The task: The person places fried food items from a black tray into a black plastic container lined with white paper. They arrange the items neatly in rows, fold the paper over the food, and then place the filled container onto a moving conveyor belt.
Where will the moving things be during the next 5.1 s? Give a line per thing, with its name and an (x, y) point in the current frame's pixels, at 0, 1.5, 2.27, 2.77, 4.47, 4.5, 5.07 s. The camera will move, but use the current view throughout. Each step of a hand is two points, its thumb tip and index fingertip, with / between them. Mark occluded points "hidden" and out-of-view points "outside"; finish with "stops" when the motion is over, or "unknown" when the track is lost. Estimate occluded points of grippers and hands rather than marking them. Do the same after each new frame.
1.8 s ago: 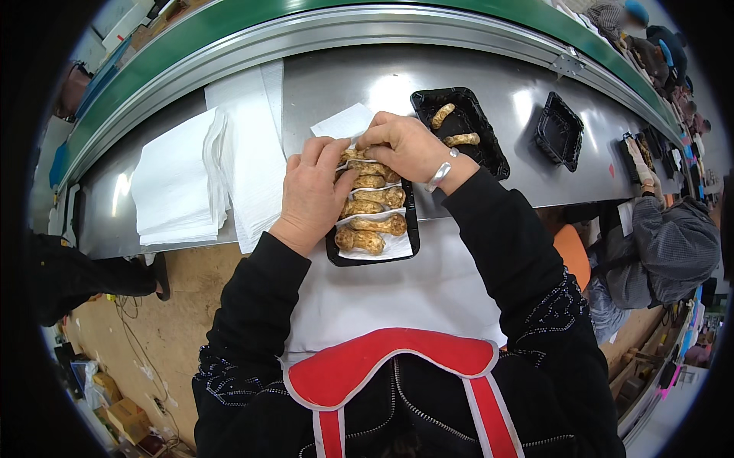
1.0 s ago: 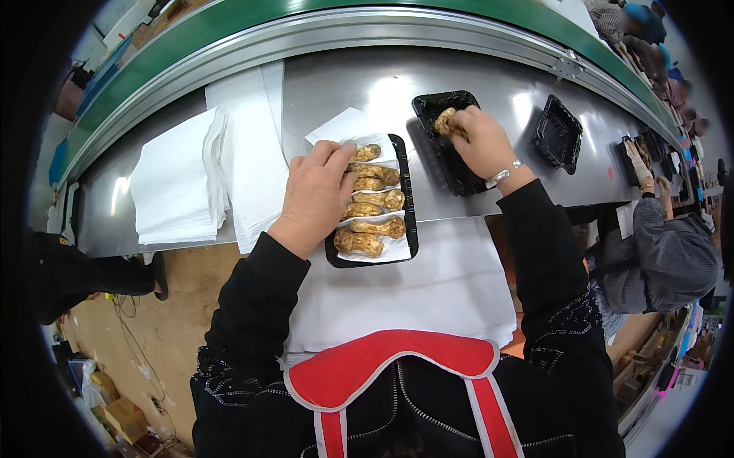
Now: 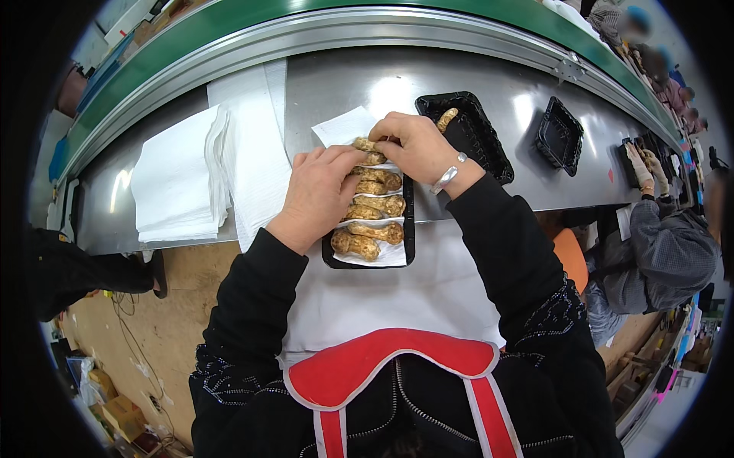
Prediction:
white paper liner: (345, 129) (354, 127) (356, 126) (351, 126) (363, 145) (364, 144) (356, 149)
black plastic tray: (466, 137) (466, 137) (466, 137) (466, 137) (468, 142) (469, 142) (480, 129)
golden-brown mushroom: (367, 144) (376, 146) (384, 142) (377, 144) (453, 126) (454, 126) hidden
slender pale mushroom: (446, 118) (446, 118) (446, 118) (446, 118) hidden hidden (425, 112)
left hand: (350, 179)/(362, 156) (355, 175)/(363, 144) (355, 173)/(363, 140) (354, 173)/(361, 137) (345, 169)/(351, 147) (346, 168)/(352, 147) (342, 175)/(351, 153)
right hand: (380, 144)/(373, 141) (389, 147)/(381, 133) (394, 146)/(387, 138) (392, 148)/(382, 139) (443, 113)/(440, 102) (449, 114)/(446, 106) (430, 128)/(426, 114)

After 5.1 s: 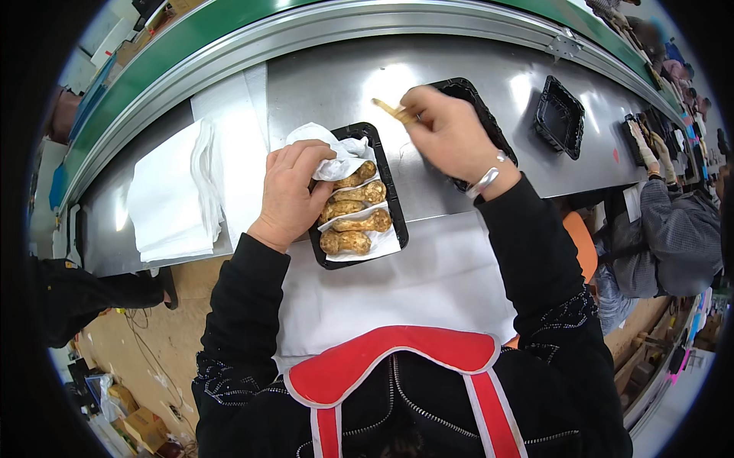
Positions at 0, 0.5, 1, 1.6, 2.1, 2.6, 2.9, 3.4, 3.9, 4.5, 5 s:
white paper liner: (337, 152) (335, 152) (335, 153) (334, 155) (337, 155) (335, 156) (334, 157) (330, 166) stops
black plastic tray: (468, 124) (468, 124) (468, 124) (468, 124) (459, 131) (452, 115) stops
golden-brown mushroom: hidden hidden hidden (471, 122) (472, 126) (467, 109) (369, 135) (341, 153) (340, 149) (351, 149) (345, 151)
slender pale mushroom: (392, 111) (381, 121) (391, 129) (459, 137) (430, 116) stops
right hand: (414, 123)/(408, 108) (381, 122)/(382, 113) (400, 121)/(392, 109) (471, 132)/(468, 117) (472, 112)/(461, 108) (484, 108)/(488, 100) (388, 138)/(388, 130) (354, 151)/(358, 147) (354, 150)/(354, 151) (366, 148)/(364, 147) (360, 154)/(354, 152)

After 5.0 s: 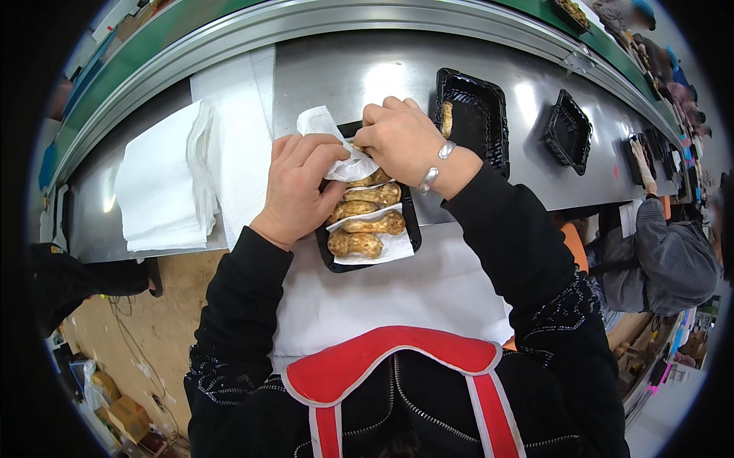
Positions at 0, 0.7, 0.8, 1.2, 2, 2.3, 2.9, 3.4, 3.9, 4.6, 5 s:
white paper liner: (347, 159) (330, 107) (338, 105) (345, 113) (354, 109) (354, 109) (364, 118) (360, 118) (351, 119) (360, 128) (362, 121)
golden-brown mushroom: (357, 147) (338, 150) (340, 146) (356, 139) (358, 139) (359, 134) (494, 145) (498, 158) stops
left hand: (333, 178)/(342, 156) (335, 163)/(329, 90) (338, 163)/(333, 92) (341, 157)/(345, 139) (339, 139)/(349, 116) (331, 125)/(319, 96) (332, 120)/(328, 86) (329, 122)/(328, 85) (332, 137)/(322, 89) (331, 147)/(343, 119) (339, 156)/(360, 136)
right hand: (372, 151)/(365, 149) (343, 139)/(354, 94) (352, 127)/(359, 90) (389, 105)/(394, 81) (376, 136)/(369, 114) (378, 141)/(377, 131) (496, 136)/(503, 131) (393, 138)/(395, 105) (385, 141)/(382, 102) (398, 147)/(392, 121) (396, 153)/(390, 130)

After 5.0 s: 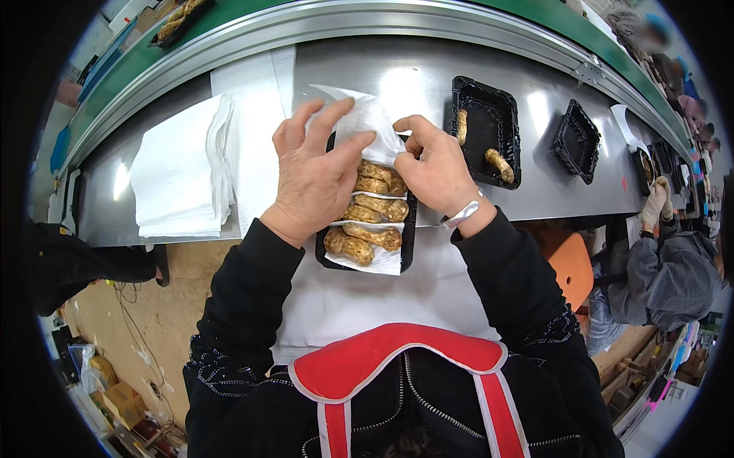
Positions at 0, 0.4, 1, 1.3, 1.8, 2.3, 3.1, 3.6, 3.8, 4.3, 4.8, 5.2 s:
black plastic container lined with paper: (368, 203) (368, 203) (366, 204) (368, 204) (367, 205) (368, 201) (369, 205) (369, 205) (369, 204) (372, 206) (396, 208) (373, 210)
white paper liner: (369, 125) (375, 137) (374, 134) (374, 126) (374, 129) (371, 131) (372, 121) (368, 124) (370, 125) (374, 129) (393, 137) (370, 127)
black plastic tray: (486, 131) (486, 131) (486, 131) (486, 131) (486, 131) (486, 131) (486, 131) (486, 131) (486, 131) (514, 137) (521, 159) (528, 151)
golden-brown mushroom: (500, 165) (500, 165) (500, 165) (500, 165) (500, 165) (507, 168) (371, 152) (371, 158) (379, 157) (379, 157) (399, 163) (394, 162)
slender pale mushroom: (462, 127) (462, 127) (462, 127) (462, 127) (462, 127) (462, 127) (462, 127) (462, 127) (462, 127) (496, 139) (450, 135) (397, 134)
left hand: (346, 158)/(367, 139) (356, 168)/(364, 156) (352, 170)/(364, 158) (354, 170)/(364, 159) (351, 173)/(356, 165) (353, 172)/(360, 162) (357, 172)/(360, 145) (358, 170)/(362, 147) (357, 171)/(362, 152) (356, 171)/(363, 154) (374, 179)/(393, 160) (362, 174)/(381, 157)
right hand: (402, 156)/(397, 134) (407, 157)/(400, 135) (388, 114)/(379, 95) (398, 115)/(399, 104) (386, 179)/(386, 170) (512, 165)/(517, 164) (383, 154)/(370, 145) (385, 161)/(374, 153) (409, 139)/(405, 129) (503, 140)/(489, 125) (512, 138)/(511, 127) (401, 146)/(405, 133)

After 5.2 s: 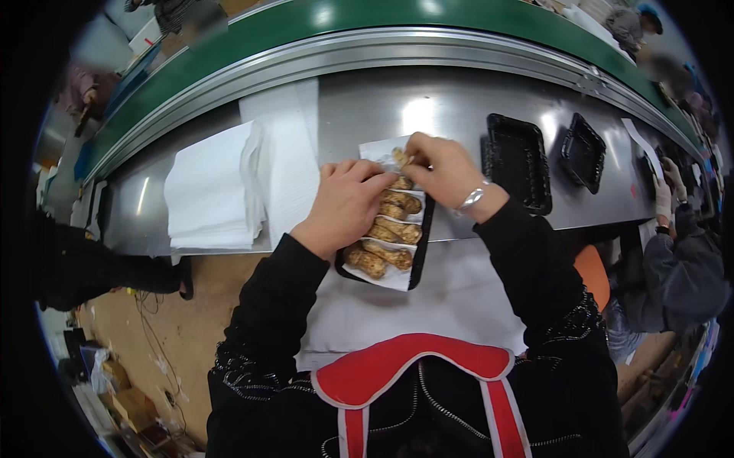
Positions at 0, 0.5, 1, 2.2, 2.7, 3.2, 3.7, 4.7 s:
white paper liner: (381, 153) (383, 155) (392, 156) (394, 175) (402, 178) (398, 178) (405, 184) (414, 184)
golden-brown mushroom: (400, 182) (388, 189) (392, 189) (389, 191) (395, 195) (397, 195) (397, 198) hidden
slender pale mushroom: (401, 158) (391, 177) (397, 177) (393, 179) (397, 183) (395, 185) (399, 188) (405, 187)
left hand: (375, 195)/(391, 179) (373, 190)/(382, 173) (372, 173)/(378, 160) (376, 172)/(382, 168) (378, 175)/(390, 172) (380, 179)/(388, 176) (383, 183)/(389, 178) (394, 190)/(403, 179)
right hand: (408, 170)/(411, 158) (402, 178)/(401, 176) (411, 181)/(405, 175) (412, 186)/(407, 179) (416, 190)/(414, 184) stops

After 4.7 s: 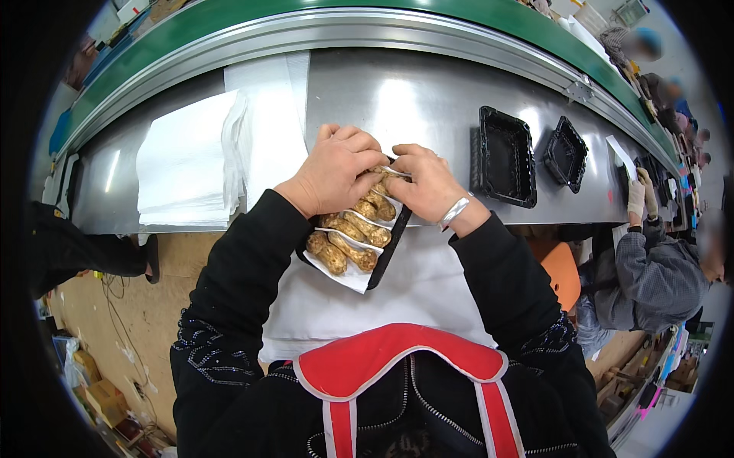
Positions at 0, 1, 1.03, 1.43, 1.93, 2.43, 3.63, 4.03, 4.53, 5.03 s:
black plastic container lined with paper: (359, 223) (361, 222) (361, 222) (361, 223) (359, 217) (360, 219) (357, 215) (351, 214) (358, 214) (340, 175)
white paper liner: (392, 171) (393, 169) (392, 168) (385, 166) (367, 162) (366, 163) (364, 160) (359, 157) (364, 156) (346, 101)
golden-brown mushroom: hidden (385, 185) (385, 185) (383, 184) (369, 179) (365, 180) (364, 177) (356, 177) (362, 176) (345, 125)
slender pale mushroom: (384, 174) (393, 176) (391, 175) (387, 173) (377, 171) (376, 172) (376, 169) (369, 167) (376, 168) (368, 115)
left hand: (371, 175)/(382, 165) (374, 171)/(378, 163) (374, 172)/(377, 163) (374, 168)/(376, 160) (374, 223)/(381, 220) (366, 225)/(378, 219) (307, 248)/(322, 249) (303, 252)/(317, 251) (305, 253)/(319, 249) (275, 227)/(294, 224)
right hand: (391, 181)/(390, 172) (408, 180)/(408, 167) (406, 180)/(406, 168) (402, 183)/(400, 173) (398, 181)/(397, 171) (398, 178)/(396, 169) (401, 180)/(403, 166) (389, 180)/(393, 168) (392, 180)/(396, 158) (455, 210)/(452, 198)

